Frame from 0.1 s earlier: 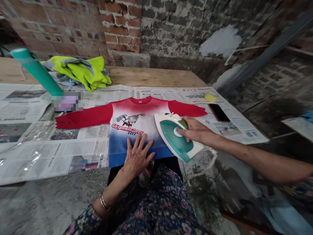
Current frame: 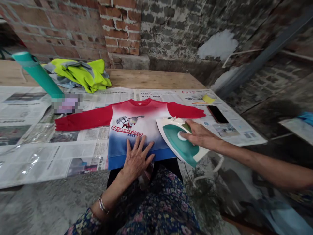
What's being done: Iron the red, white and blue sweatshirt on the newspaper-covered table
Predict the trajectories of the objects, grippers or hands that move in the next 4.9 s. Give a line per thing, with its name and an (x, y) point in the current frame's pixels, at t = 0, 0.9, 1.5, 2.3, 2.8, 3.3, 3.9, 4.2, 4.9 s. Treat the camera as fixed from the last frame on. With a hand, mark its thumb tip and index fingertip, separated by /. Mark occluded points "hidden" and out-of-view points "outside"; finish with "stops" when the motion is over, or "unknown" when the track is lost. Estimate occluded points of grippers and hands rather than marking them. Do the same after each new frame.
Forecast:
teal and white iron: (181, 139) (157, 106) (139, 106) (174, 113) (211, 117) (196, 114) (170, 115) (167, 115) (165, 116)
red, white and blue sweatshirt: (142, 131) (142, 131) (142, 131) (142, 131) (142, 131) (142, 131) (145, 138) (143, 135) (143, 128)
left hand: (150, 153)/(153, 142) (154, 158)/(153, 144) (155, 158)/(153, 144) (145, 153)/(152, 140) (143, 153)/(152, 140) (144, 156)/(151, 143) (134, 102)/(130, 100) (130, 95)/(127, 97) (149, 146)/(150, 135)
right hand: (179, 133)/(179, 128) (151, 99)/(154, 95) (133, 101)/(137, 96) (170, 104)/(176, 101) (207, 105)/(215, 106) (192, 102)/(197, 102) (167, 107)/(170, 105) (164, 109)/(167, 106) (159, 107)/(162, 105)

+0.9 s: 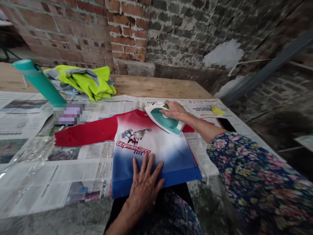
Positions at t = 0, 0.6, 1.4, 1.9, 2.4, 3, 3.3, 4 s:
teal and white iron: (165, 118) (146, 117) (184, 126) (223, 132) (208, 128) (180, 129) (177, 129) (174, 130)
red, white and blue sweatshirt: (149, 147) (149, 147) (149, 147) (149, 147) (149, 147) (150, 150) (148, 147) (148, 139)
left hand: (162, 179)/(162, 162) (165, 179)/(162, 163) (152, 173)/(162, 160) (151, 172)/(162, 160) (151, 175)/(159, 161) (140, 112)/(136, 109) (137, 104)/(132, 106) (157, 163)/(157, 150)
right hand: (160, 110)/(162, 106) (140, 112)/(144, 106) (179, 117)/(185, 113) (219, 119)/(228, 120) (204, 116)/(208, 115) (176, 120)/(179, 117) (174, 122)/(176, 118) (169, 120)/(171, 117)

